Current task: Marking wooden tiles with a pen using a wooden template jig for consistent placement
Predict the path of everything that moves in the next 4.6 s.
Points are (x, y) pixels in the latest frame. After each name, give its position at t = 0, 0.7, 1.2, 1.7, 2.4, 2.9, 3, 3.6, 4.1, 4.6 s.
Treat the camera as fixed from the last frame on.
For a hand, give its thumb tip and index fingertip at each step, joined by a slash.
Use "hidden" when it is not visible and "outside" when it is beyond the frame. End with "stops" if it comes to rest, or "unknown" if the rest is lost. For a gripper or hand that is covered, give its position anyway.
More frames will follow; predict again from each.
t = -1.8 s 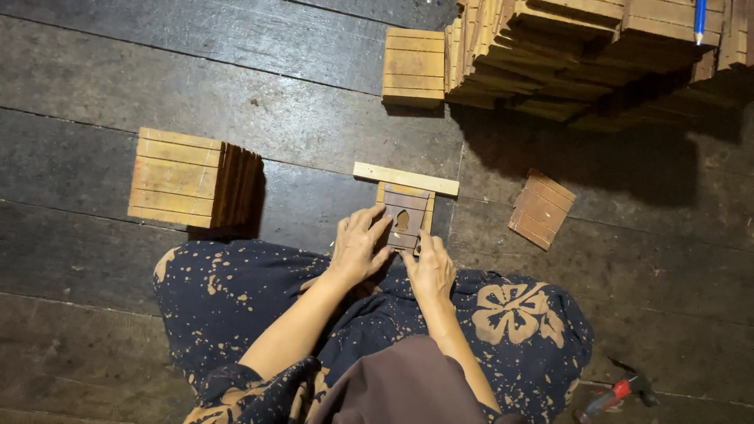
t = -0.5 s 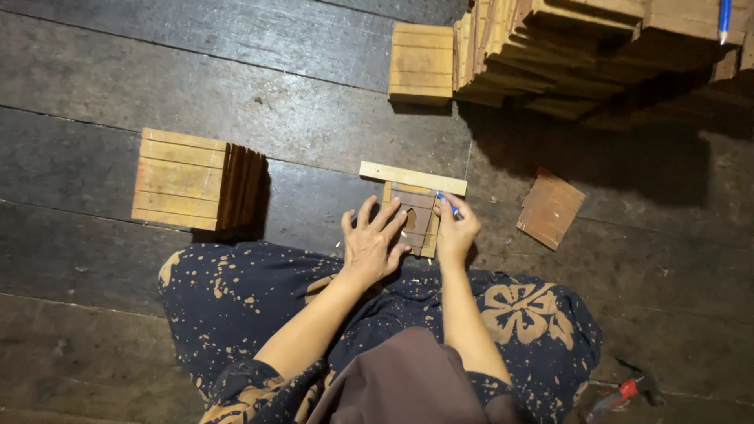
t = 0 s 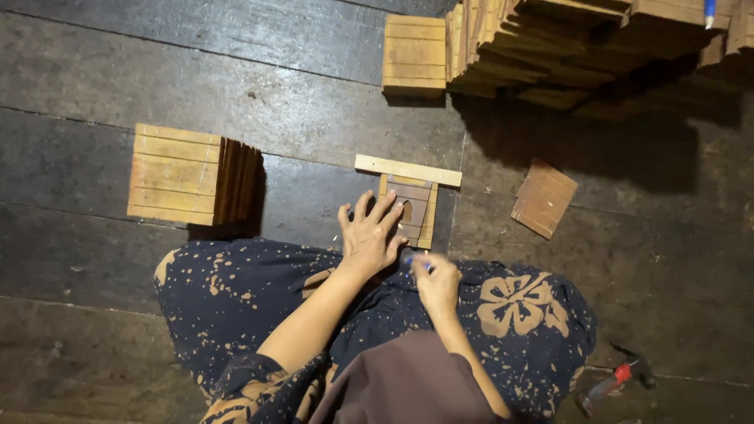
blue marking pen: (419, 263) (441, 218) (428, 250) hidden hidden hidden hidden hidden (432, 233) (410, 184)
left hand: (401, 240)/(401, 209) (400, 239)/(400, 208) (401, 234)/(400, 208) (403, 159)/(409, 154) (398, 175)/(417, 128) (404, 170)/(420, 122) (403, 173)/(419, 123) (402, 171)/(420, 123) (400, 184)/(403, 176) (394, 224)/(395, 195)
right hand: (411, 262)/(412, 258) (431, 213)/(431, 208) (422, 248)/(421, 240) (378, 219)/(378, 220) (376, 200)/(378, 178) (374, 256)/(373, 253) (376, 258)/(373, 256) (380, 204)/(380, 180) (424, 232)/(420, 226) (405, 180)/(407, 174)

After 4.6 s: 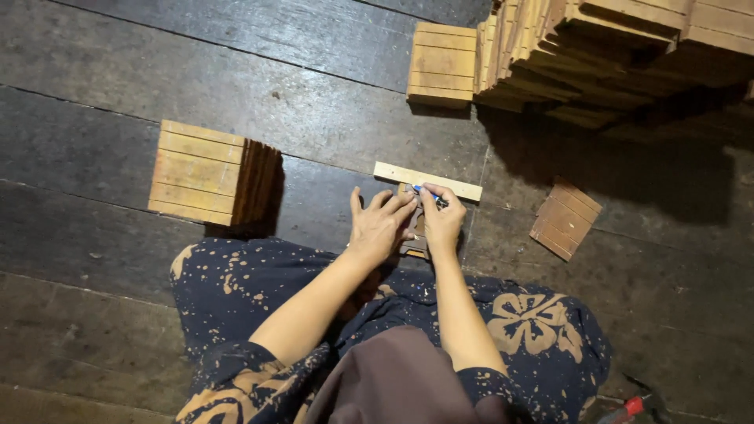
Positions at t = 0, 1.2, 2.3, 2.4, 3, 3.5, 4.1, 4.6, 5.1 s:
blue marking pen: (429, 194) (452, 182) (433, 227) (433, 229) (432, 230) (438, 229) hidden hidden hidden
right hand: (424, 190)/(427, 185) (446, 187)/(440, 184) (429, 226)/(427, 224) (428, 226)/(426, 224) (423, 225)/(424, 225) (428, 232)/(425, 226) (422, 237)/(418, 231) (414, 231)/(416, 227) (410, 219)/(413, 223)

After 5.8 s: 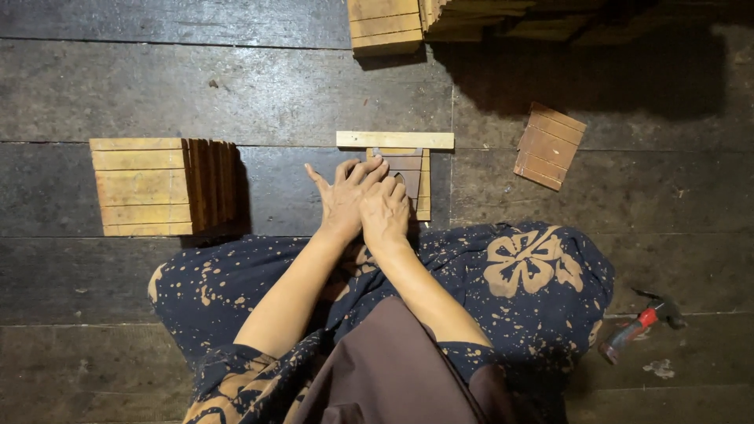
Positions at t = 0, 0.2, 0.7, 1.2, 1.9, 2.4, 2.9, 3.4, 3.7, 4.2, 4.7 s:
dark brown wooden template with cutout: (403, 178) (403, 177) (402, 179) (402, 159) (396, 187) (398, 184) (399, 186) (398, 187) (398, 186) (398, 185) (458, 215)
blue marking pen: hidden hidden hidden hidden (395, 187) (428, 219) (401, 241) hidden hidden hidden (453, 244)
grooved yellow wooden tile: (417, 186) (417, 186) (417, 186) (417, 186) (417, 186) (417, 186) (417, 186) (417, 186) (417, 186) (417, 186) (396, 191)
left hand: (376, 190)/(385, 169) (376, 190)/(385, 169) (378, 190)/(385, 170) (375, 195)/(382, 174) (382, 198)/(386, 168) (381, 198)/(385, 169) (381, 200)/(385, 169) (380, 200)/(385, 171) (382, 200)/(384, 170) (382, 199)/(385, 167) (414, 207)/(382, 165)
right hand: (379, 189)/(381, 195) (380, 191)/(380, 196) (382, 194)/(381, 199) (384, 181)/(386, 188) (394, 179)/(394, 176) (418, 217)/(416, 211) (395, 233)/(388, 229) (396, 239)/(385, 237) (396, 235)/(386, 233) (417, 232)/(413, 201) (457, 210)/(463, 204)

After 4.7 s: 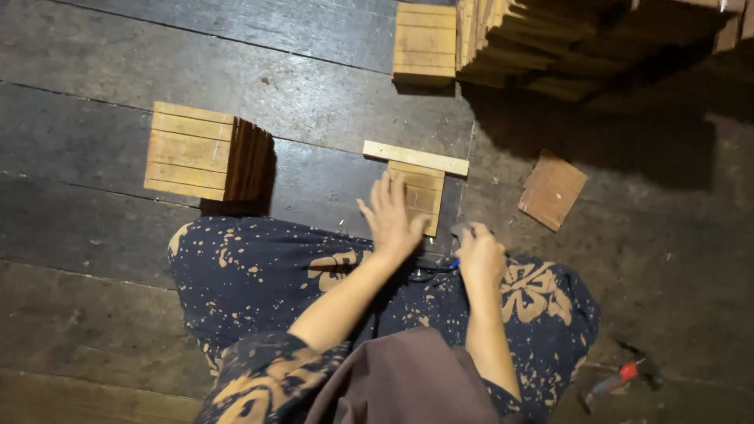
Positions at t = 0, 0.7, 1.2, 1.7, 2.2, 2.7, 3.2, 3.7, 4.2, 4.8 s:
dark brown wooden template with cutout: (463, 236) (463, 237) (461, 236) (471, 235) (477, 229) (481, 231) (488, 237) (490, 205) (413, 199) (414, 194)
blue marking pen: (455, 263) (480, 219) (471, 220) (486, 231) hidden hidden hidden (489, 225) (430, 223) (427, 230)
grooved yellow wooden tile: (413, 198) (202, 158) (186, 142) stops
grooved yellow wooden tile: (425, 40) (425, 40) (425, 40) (425, 40) (432, 40) (409, 199) (414, 204) (411, 197) stops
left hand: (425, 219)/(403, 175) (266, 199)/(203, 124) (216, 178)/(160, 105) (394, 81)/(370, 25) (431, 84)/outside (401, 238)/(426, 180) (406, 239)/(418, 194) (413, 230)/(409, 178) (398, 231)/(395, 197) (395, 228)/(398, 191)
right hand: (464, 231)/(469, 227) (479, 216)/(485, 208) (468, 218)/(471, 209) (500, 224)/(498, 223) (464, 211)/(508, 214) (465, 219)/(511, 216) (468, 233)/(511, 221) (467, 225)/(509, 210) (403, 228)/(437, 208) (416, 226)/(429, 213)

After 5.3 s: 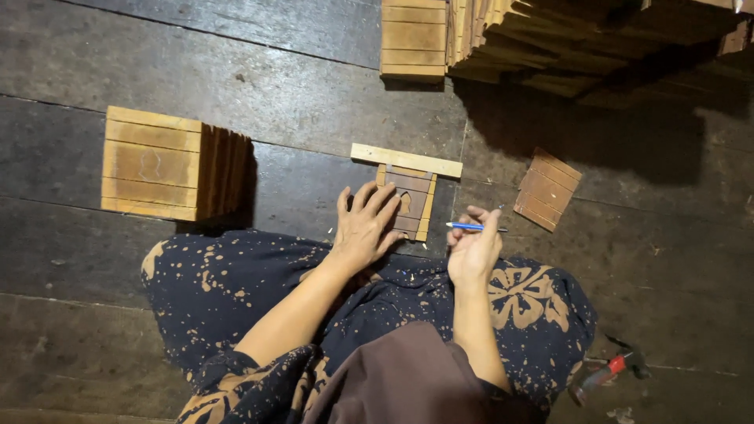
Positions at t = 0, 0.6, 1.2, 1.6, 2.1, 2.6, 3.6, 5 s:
blue marking pen: (472, 227) (450, 213) (444, 191) (446, 223) (449, 205) (434, 256) hidden hidden
left hand: (401, 236)/(398, 199) (397, 232)/(396, 198) (395, 233)/(396, 198) (397, 232)/(398, 197) (396, 233)/(397, 198) (397, 230)/(397, 196) (395, 167)/(400, 138) (400, 154)/(405, 135)
right hand: (499, 212)/(470, 210) (440, 207)/(447, 200) (437, 185)/(443, 177) (429, 211)/(429, 209) (440, 198)/(445, 191) (417, 251)/(411, 253) (385, 196)/(383, 204) (375, 235)/(373, 238)

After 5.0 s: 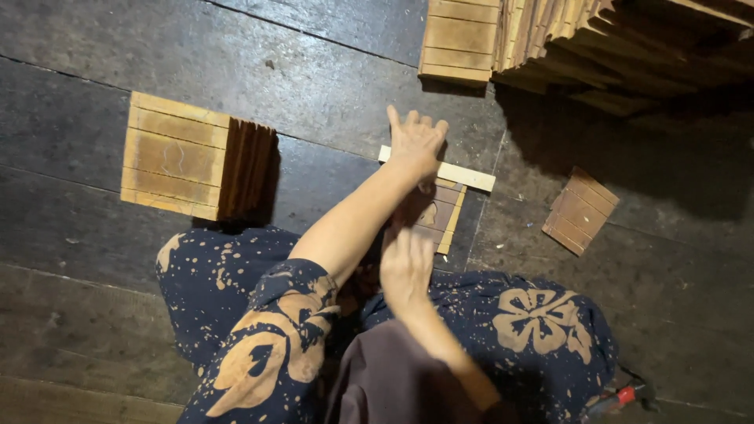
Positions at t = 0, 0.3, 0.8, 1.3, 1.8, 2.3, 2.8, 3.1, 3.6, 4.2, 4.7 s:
blue marking pen: hidden hidden (444, 183) (438, 179) (447, 167) (447, 196) (447, 228) (439, 219) (443, 226) stops
left hand: (430, 160)/(437, 140) (424, 180)/(432, 158) (419, 223)/(420, 189) (420, 222)/(421, 189) (421, 222)/(423, 189) (418, 219)/(422, 188) (414, 233)/(423, 193) stops
right hand: (397, 243)/(394, 246) (439, 250)/(429, 249) (435, 178)/(442, 172) (432, 175)/(432, 170) (439, 170)/(437, 163) (451, 191)/(448, 187) (439, 220)/(443, 216) (433, 217)/(434, 214) (431, 217)/(433, 218) stops

